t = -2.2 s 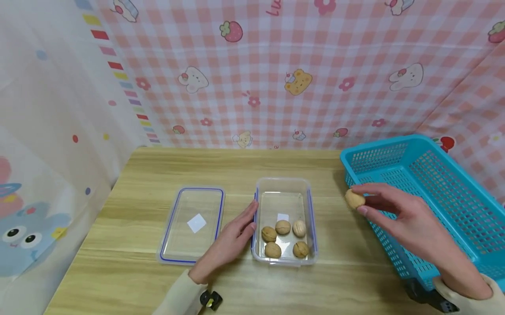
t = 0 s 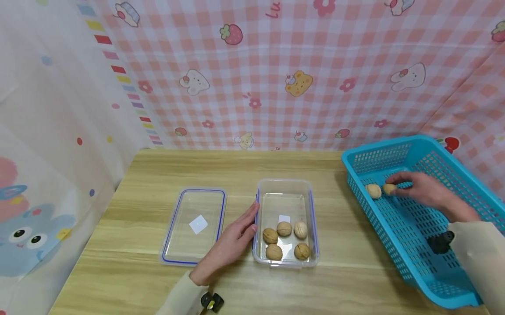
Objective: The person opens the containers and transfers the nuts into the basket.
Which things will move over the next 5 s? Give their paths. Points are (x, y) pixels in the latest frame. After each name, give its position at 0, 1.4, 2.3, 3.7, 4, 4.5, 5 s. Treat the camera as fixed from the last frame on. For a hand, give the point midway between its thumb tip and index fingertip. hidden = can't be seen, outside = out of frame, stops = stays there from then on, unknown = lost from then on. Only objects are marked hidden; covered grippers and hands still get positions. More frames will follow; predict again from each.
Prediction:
right hand: (380, 185) (393, 174) (386, 183) (279, 220) (276, 221) (274, 228) (275, 228)

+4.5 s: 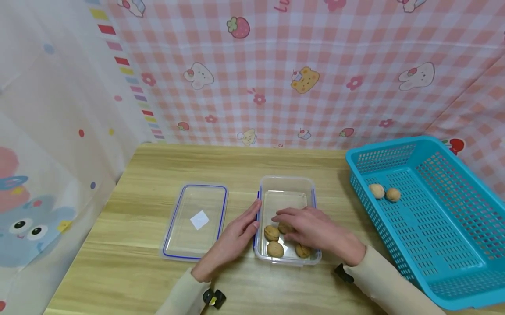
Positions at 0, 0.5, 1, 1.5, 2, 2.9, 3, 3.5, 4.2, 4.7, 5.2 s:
walnut: (284, 227) (285, 228) (286, 224) (294, 223) (318, 223) (381, 203) (387, 201) (407, 188) (421, 180) (415, 184) (411, 193)
right hand: (276, 225) (277, 226) (280, 221) (289, 220) (313, 218) (375, 200) (380, 197) (400, 183) (412, 174) (403, 177) (400, 186)

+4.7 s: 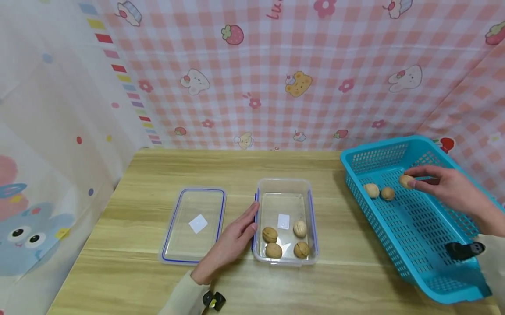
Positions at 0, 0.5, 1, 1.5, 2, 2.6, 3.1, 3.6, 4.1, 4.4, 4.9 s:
walnut: (407, 181) (404, 190) (401, 196) stops
right hand: (397, 176) (394, 185) (391, 190) (389, 189) (395, 188) (403, 181) (395, 185) (371, 194) (330, 206) (311, 211) (282, 216)

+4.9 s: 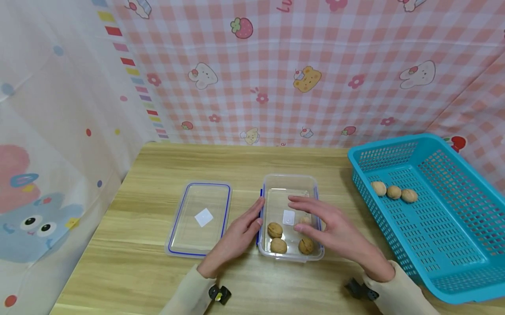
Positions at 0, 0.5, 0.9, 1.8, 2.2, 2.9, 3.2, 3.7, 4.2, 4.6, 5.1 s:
darker walnut: (275, 230) (275, 230) (275, 230) (274, 230) (274, 230) (277, 229) (280, 230) (291, 229) (307, 228) (329, 229) (361, 227)
right hand: (288, 213) (273, 221) (268, 224) (268, 227) (269, 227) (271, 224) (273, 226) (285, 227) (303, 226) (323, 225) (353, 224)

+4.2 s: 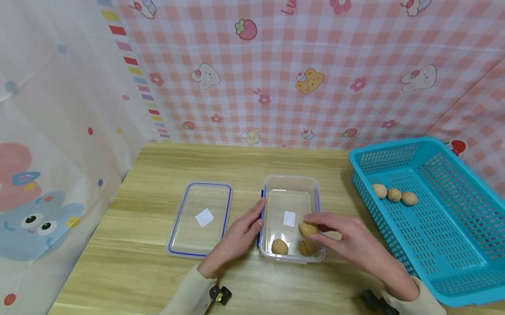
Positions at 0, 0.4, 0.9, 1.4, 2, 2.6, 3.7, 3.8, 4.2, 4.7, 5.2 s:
darker walnut: (309, 229) (331, 230) (363, 229) (393, 218) (409, 202) (403, 199) (390, 208) (389, 209) (389, 210) stops
right hand: (304, 227) (324, 227) (355, 225) (385, 216) (400, 198) (391, 193) (377, 204) (376, 204) (376, 206) (377, 206) (381, 207)

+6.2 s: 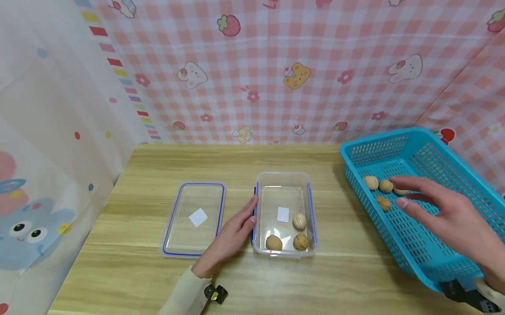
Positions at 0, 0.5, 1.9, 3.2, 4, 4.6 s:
right hand: (385, 190) (363, 199) (277, 218) (266, 232) (268, 241) (268, 236)

